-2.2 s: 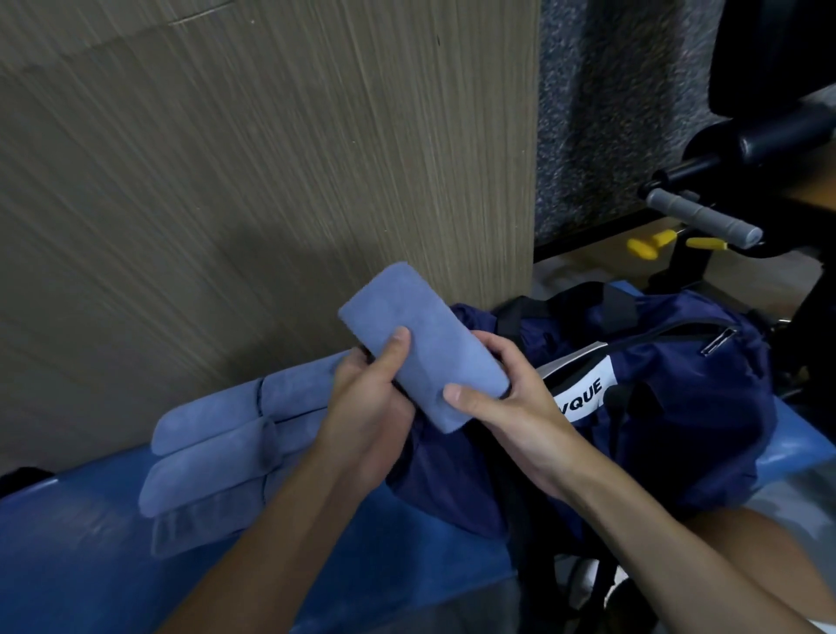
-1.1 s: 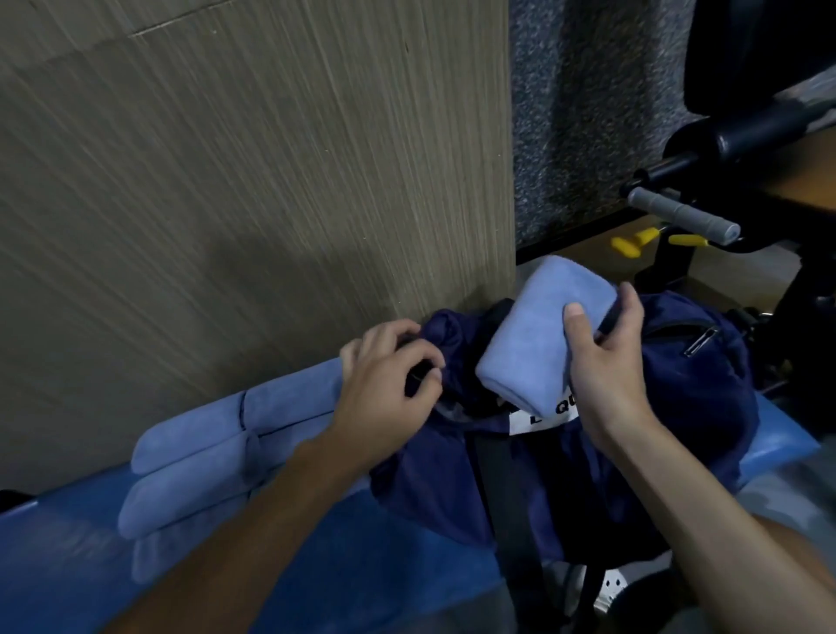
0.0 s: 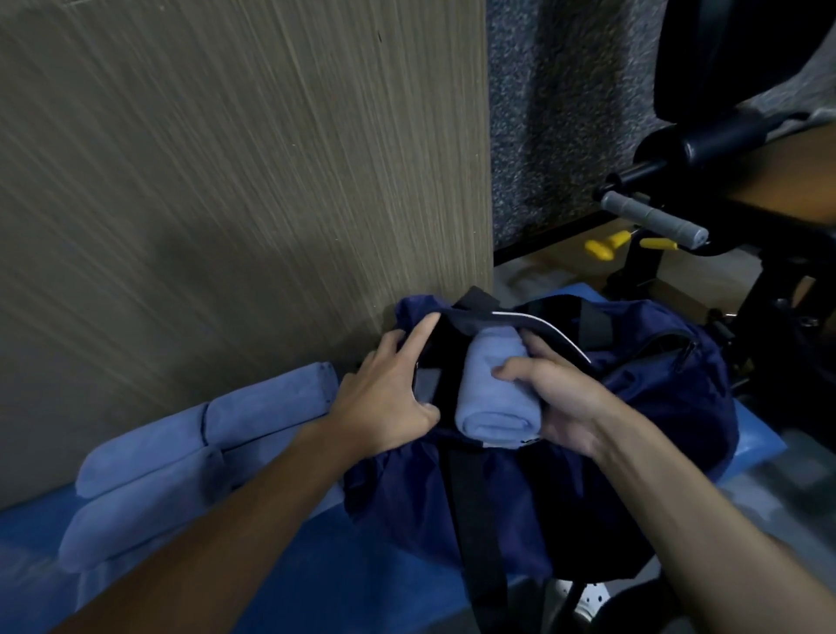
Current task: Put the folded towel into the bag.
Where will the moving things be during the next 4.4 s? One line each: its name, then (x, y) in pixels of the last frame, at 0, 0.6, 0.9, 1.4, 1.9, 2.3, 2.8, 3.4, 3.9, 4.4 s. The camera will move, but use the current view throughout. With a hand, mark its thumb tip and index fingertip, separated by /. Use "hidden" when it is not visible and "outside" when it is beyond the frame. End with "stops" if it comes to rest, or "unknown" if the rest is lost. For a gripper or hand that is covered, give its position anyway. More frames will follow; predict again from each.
folded blue towel: (498, 386) (430, 385) (422, 380) (419, 381) (424, 379) stops
folded blue towel: (141, 510) (141, 510) (141, 510) (141, 510) (141, 510) (126, 509) (150, 515) (258, 477) (526, 402) (538, 415)
navy duffel bag: (538, 444) (523, 437) (519, 436) (523, 433) (522, 433) (522, 433) (522, 433) (522, 433) (528, 448) (528, 440)
left hand: (435, 405)/(437, 306) (424, 415)/(416, 318) (421, 412)/(413, 314) (416, 417)/(405, 326) (360, 431)/(355, 360) (199, 477)/(214, 431) (175, 526)/(163, 499) (261, 419)/(241, 388) (438, 393)/(440, 392) (430, 398)/(430, 300)
right hand: (491, 375)/(490, 338) (424, 400)/(432, 353) (407, 405)/(425, 354) (409, 410)/(427, 354) (380, 436)/(369, 420) (301, 496)/(283, 486) (244, 504)/(215, 500) (241, 481)/(274, 369) (524, 379)/(529, 325) (531, 387)/(518, 341)

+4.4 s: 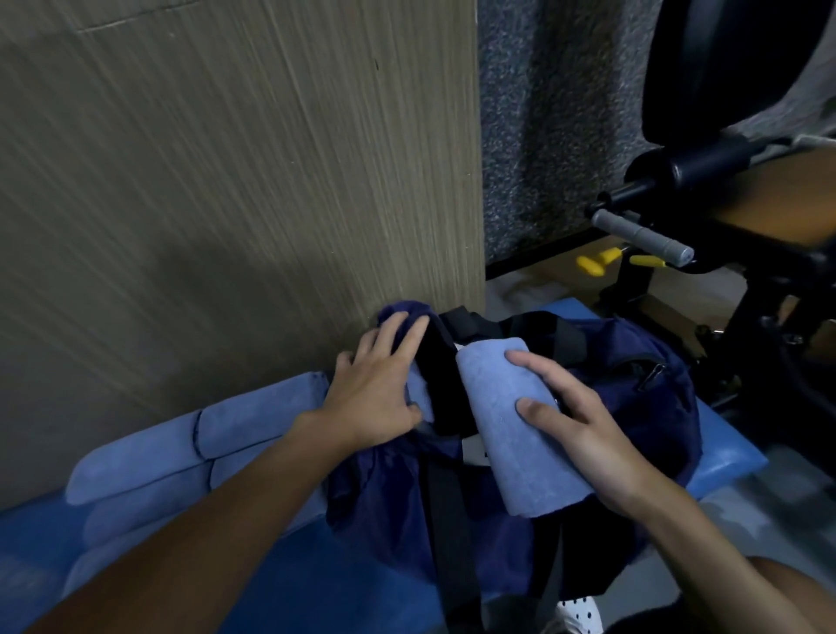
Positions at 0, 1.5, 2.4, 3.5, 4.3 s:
folded blue towel: (522, 426) (469, 391) (453, 394) stops
folded blue towel: (261, 414) (261, 414) (261, 414) (272, 411) (287, 411)
left hand: (421, 408)/(423, 313) (426, 396)/(421, 300) (416, 422)/(404, 329) (295, 407)/(299, 366) (298, 366)/(268, 348)
right hand: (517, 399)/(505, 354) (465, 405)/(476, 350) (442, 421)/(456, 358) (298, 446)/(282, 434) (306, 429)/(339, 365)

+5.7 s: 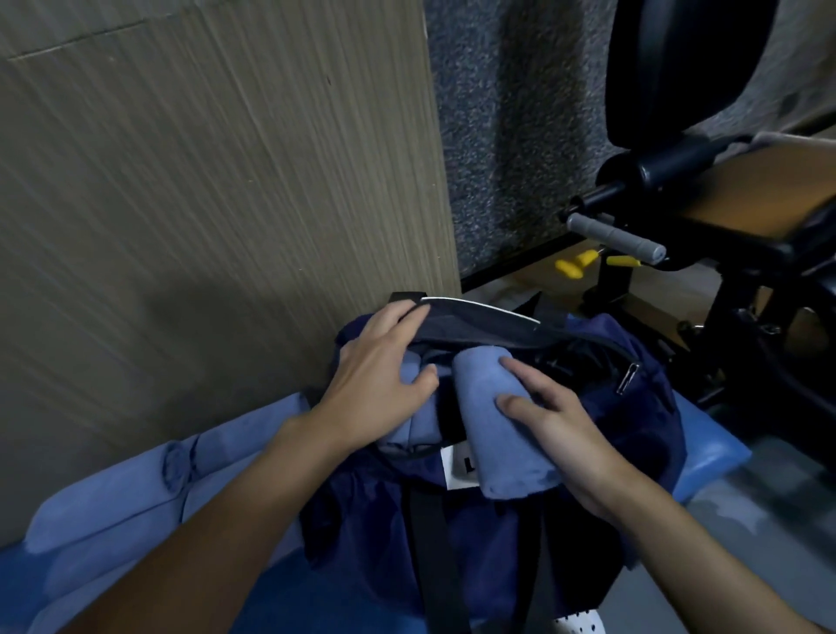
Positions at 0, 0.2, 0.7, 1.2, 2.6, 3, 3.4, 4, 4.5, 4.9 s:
folded blue towel: (425, 412) (425, 412) (425, 412) (454, 405) (450, 418) (452, 410) (451, 413) (442, 408) stops
folded blue towel: (503, 422) (509, 381) (523, 416) (540, 412) (498, 418) (499, 413) (498, 415) (493, 395) stops
folded blue towel: (240, 547) (240, 547) (240, 547) (240, 547) (240, 547) (240, 547) (240, 547) (240, 547) (227, 548) (231, 569)
navy duffel bag: (496, 464) (495, 460) (497, 472) (511, 483) (508, 497) (510, 495) (511, 497) (528, 471) stops
left hand: (437, 362)/(425, 302) (430, 365)/(423, 303) (434, 388)/(410, 299) (455, 454)/(464, 373) (484, 473)/(457, 361) (483, 457)/(450, 344) (471, 459)/(450, 350) (267, 497)/(271, 464) (254, 546)/(262, 502) (269, 569)/(241, 528)
right hand: (495, 397)/(494, 354) (495, 367)/(509, 323) (504, 407)/(502, 354) (527, 397)/(532, 366) (486, 458)/(500, 378) (492, 471)/(503, 379) (487, 462)/(501, 376) (285, 498)/(262, 488) (249, 525)/(222, 514) (257, 535)/(227, 526)

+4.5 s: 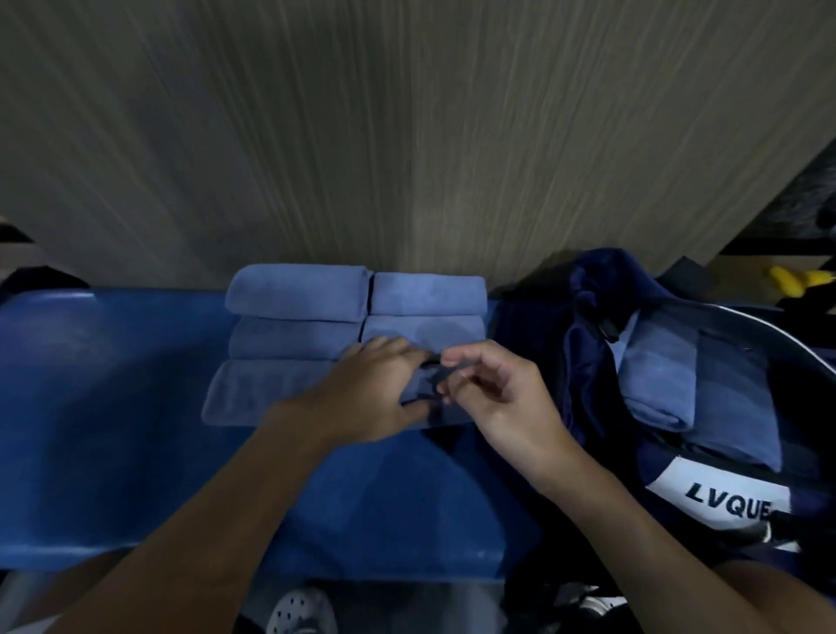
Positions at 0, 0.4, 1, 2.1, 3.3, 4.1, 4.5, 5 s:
folded blue towel: (411, 392) (411, 413) (502, 360) outside outside (815, 417) (802, 422) (815, 427)
navy duffel bag: (699, 464) (699, 464) (699, 464) (641, 460) (652, 455) (666, 459) (649, 461) (651, 463)
left hand: (443, 404)/(439, 365) (442, 430)/(423, 380) (546, 331)/(503, 293) outside outside (829, 463)/(830, 401) (785, 473)/(820, 404) (825, 458)/(822, 408)
right hand: (454, 384)/(440, 362) (463, 398)/(446, 376) (542, 395)/(576, 305) outside outside outside outside outside

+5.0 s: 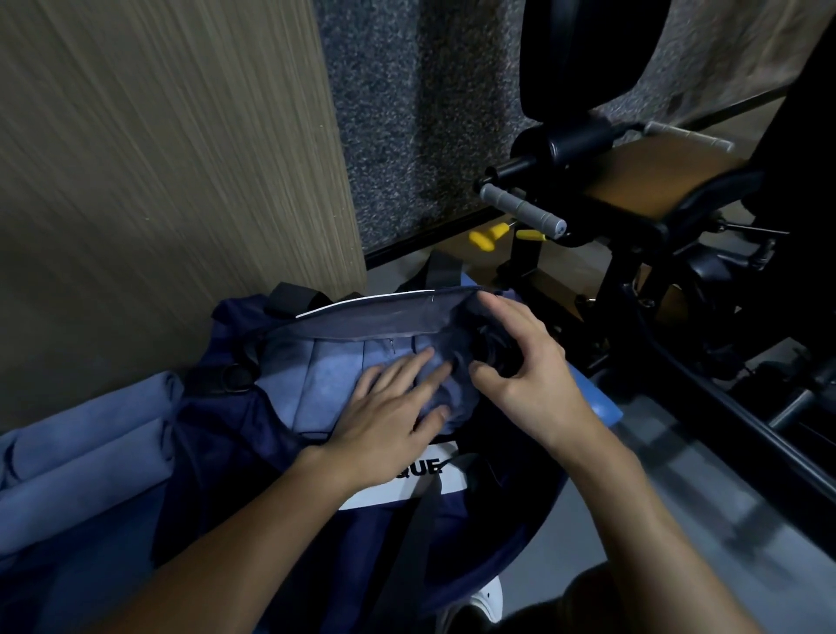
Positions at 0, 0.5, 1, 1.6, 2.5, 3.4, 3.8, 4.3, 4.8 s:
folded blue towel: (441, 379) (443, 376) (476, 374) stops
folded blue towel: outside outside outside outside (65, 576) (306, 449) (377, 464) (356, 362) (296, 390)
navy duffel bag: (381, 464) (382, 465) (409, 434) (409, 434) (409, 434) (409, 434) (425, 443) (412, 440) (414, 449)
left hand: (443, 404)/(450, 357) (445, 411)/(448, 363) (261, 406)/(287, 387) outside outside (213, 377)/(235, 376) (269, 380)/(264, 339) (259, 397)/(236, 290) (235, 419)/(210, 318)
right hand: (474, 364)/(474, 290) (454, 373)/(471, 295) (302, 405)/(310, 354) (17, 613)/outside outside/(22, 466) (254, 438)/(242, 393) (342, 450)/(316, 406) (346, 352)/(354, 313) (274, 384)/(285, 335)

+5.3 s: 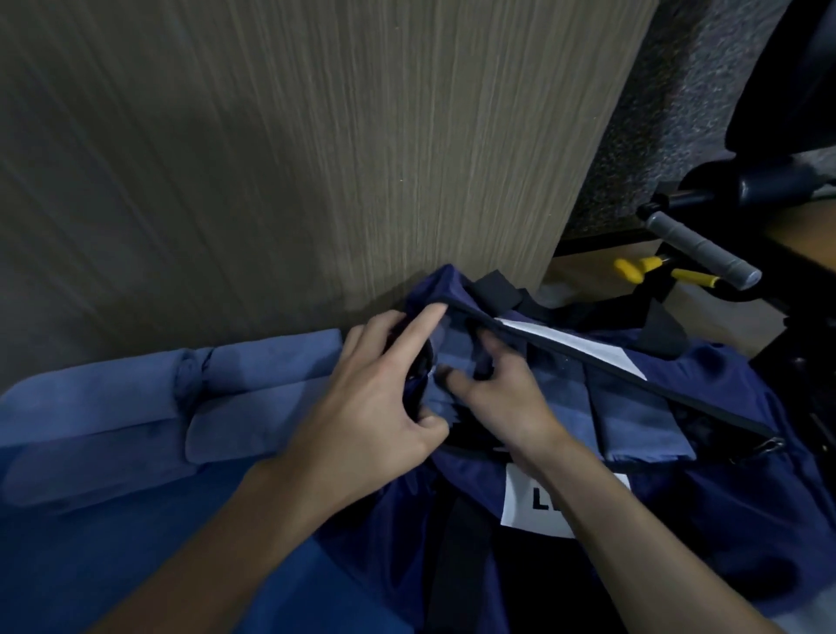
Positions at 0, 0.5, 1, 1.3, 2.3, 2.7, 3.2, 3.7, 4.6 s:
folded blue towel: (256, 422) (256, 422) (256, 422) (256, 422) (269, 428) (272, 447) (295, 402) (416, 447) (538, 396)
left hand: (429, 408)/(439, 296) (430, 403)/(436, 286) (433, 406)/(435, 292) (435, 404)/(433, 317) (311, 433)/(288, 411) (309, 441)/(284, 435) (335, 344)/(292, 304) (390, 346)/(379, 314) (454, 406)/(438, 285)
right hand: (438, 369)/(449, 330) (440, 354)/(465, 314) (426, 385)/(450, 321) (433, 388)/(443, 342) (311, 446)/(297, 418) (326, 457)/(306, 430) (332, 437)/(373, 339) (425, 419)/(443, 333) (522, 382)/(521, 357)

